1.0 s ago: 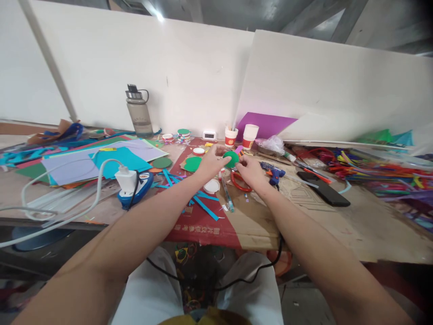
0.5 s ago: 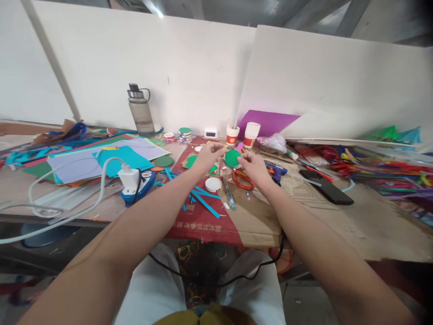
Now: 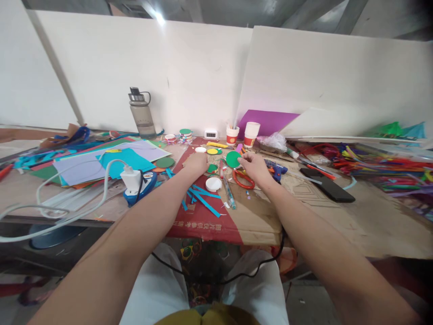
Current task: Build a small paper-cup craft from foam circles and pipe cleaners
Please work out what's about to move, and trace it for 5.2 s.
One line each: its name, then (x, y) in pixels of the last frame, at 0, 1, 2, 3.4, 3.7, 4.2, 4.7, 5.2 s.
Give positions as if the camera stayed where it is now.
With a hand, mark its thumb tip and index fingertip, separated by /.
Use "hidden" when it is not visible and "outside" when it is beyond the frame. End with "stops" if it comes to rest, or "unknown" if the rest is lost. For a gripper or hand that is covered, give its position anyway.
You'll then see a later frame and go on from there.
green paper cone: hidden (224, 162) (229, 162) (233, 166) stops
left hand: (211, 165)/(209, 166) (225, 157)/(224, 155) (230, 155)/(228, 152) (236, 160)/(234, 159) (234, 160)/(233, 160) (234, 156)/(236, 155) (236, 155)/(239, 160) (238, 154)/(239, 159)

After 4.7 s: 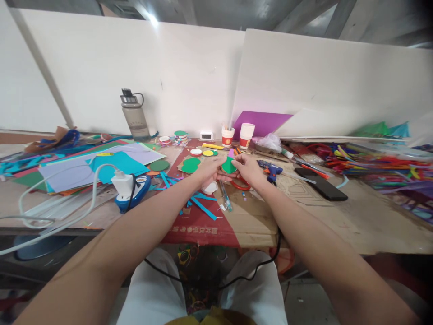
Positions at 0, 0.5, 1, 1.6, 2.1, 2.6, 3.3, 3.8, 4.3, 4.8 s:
left hand: (232, 156)/(234, 162) (233, 156)/(235, 161) (235, 158)/(236, 163) (234, 157)/(237, 162) (236, 163)/(238, 163) (229, 154)/(235, 157) (229, 153)/(235, 158) (232, 158)/(231, 157) (229, 156)/(226, 157) (227, 157)/(227, 161)
right hand: (231, 161)/(233, 163) (234, 158)/(235, 160) (235, 155)/(236, 159) (235, 155)/(237, 160) (234, 157)/(235, 161) (233, 160)/(235, 159) (235, 153)/(236, 158) (239, 149)/(235, 155) (231, 161)/(232, 164) (229, 164)/(232, 167)

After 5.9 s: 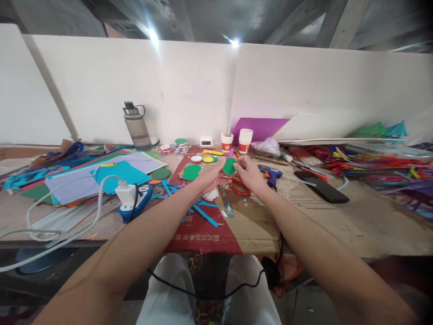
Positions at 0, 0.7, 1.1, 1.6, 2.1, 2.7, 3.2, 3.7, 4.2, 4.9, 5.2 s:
green foam circle with purple handle: (230, 165) (229, 165) (227, 165) (228, 166) (232, 169) (230, 178) stops
green paper cone: (227, 171) (227, 169) (226, 168) (225, 168) (213, 163) (217, 163) (215, 161) (215, 160) (209, 161) (212, 162) (213, 162)
blue hot glue gun: (272, 174) (272, 174) (272, 174) (272, 174) (272, 174) (272, 174) (268, 165) (254, 161) (234, 155) (233, 161) (231, 161)
left hand: (228, 157)/(234, 161) (230, 160)/(235, 159) (228, 159)/(233, 161) (228, 160)/(232, 162) (209, 151)/(217, 158) (213, 150)/(223, 159) (213, 151)/(219, 157) (211, 152)/(217, 155) (202, 153)/(212, 156) (206, 153)/(216, 157) (206, 152)/(216, 157)
right hand: (233, 164)/(235, 165) (234, 165)/(235, 163) (234, 166)/(235, 166) (232, 168)/(234, 169) (237, 167)/(238, 166) (233, 176)/(238, 172) (255, 166)/(261, 162) unknown

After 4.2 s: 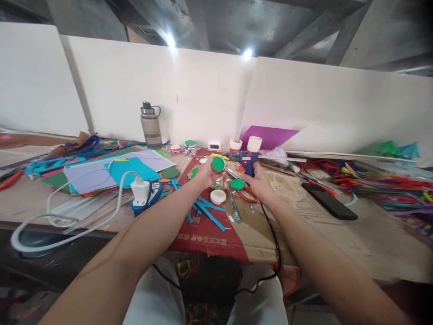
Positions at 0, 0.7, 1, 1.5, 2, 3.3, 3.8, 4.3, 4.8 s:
blue hot glue gun: (248, 162) (246, 167) (244, 167) (245, 167) (244, 167) (244, 168) (247, 166) (243, 167) (242, 170)
left hand: (213, 156)/(221, 160) (216, 156)/(226, 161) (216, 156)/(226, 161) (217, 156)/(227, 160) (217, 156)/(227, 160) (217, 155)/(225, 158) (221, 158)/(228, 161) (219, 156)/(225, 158) (218, 155)/(223, 157)

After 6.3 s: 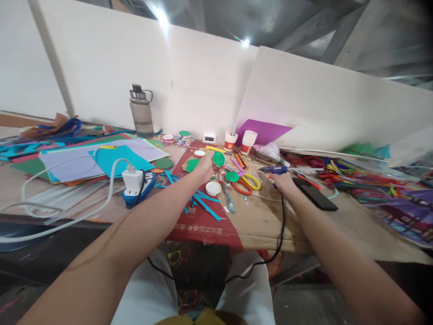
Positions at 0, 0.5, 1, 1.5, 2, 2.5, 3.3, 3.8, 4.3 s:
green foam circle with purple handle: (231, 177) (231, 177) (228, 178) (232, 162) stops
green paper cone: (219, 159) (217, 157) (218, 156) (217, 157) (225, 165) hidden hidden (230, 171) (232, 173)
blue hot glue gun: (278, 171) (268, 170) (272, 176) stops
left hand: (216, 152)/(222, 156) (215, 149)/(219, 153) (214, 149)/(221, 153) (214, 149)/(219, 155) (226, 151)/(232, 162) (233, 152)/(237, 166) (239, 176)/(240, 169) (240, 173)/(237, 166) (236, 173)/(237, 167)
right hand: (272, 175)/(272, 180) (260, 170)/(267, 168) (238, 175)/(242, 178) (239, 160)/(244, 160) (240, 162)/(242, 158) (239, 163)/(240, 158) (239, 162)/(241, 157) (235, 168)/(236, 167) (235, 169)/(238, 168)

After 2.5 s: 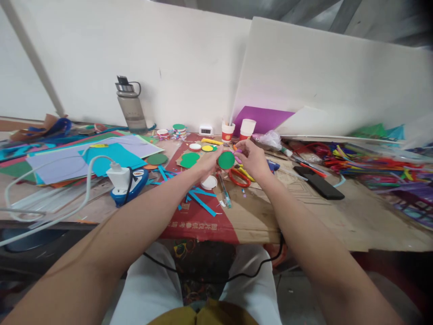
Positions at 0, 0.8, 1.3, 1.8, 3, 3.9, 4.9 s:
green foam circle with purple handle: (227, 160) (228, 160) (226, 156) (227, 157) (230, 156) (203, 132) (177, 120)
left hand: (227, 143)/(233, 157) (235, 168)/(236, 160) (236, 165)/(233, 158) (232, 165)/(233, 159) (230, 160)/(226, 159) (204, 134)/(199, 134) (178, 120)/(177, 121)
right hand: (235, 154)/(236, 149) (235, 153)/(237, 148) (230, 160)/(232, 159) (231, 161)/(234, 160) (230, 160)/(231, 160) (226, 160)/(226, 159) unknown

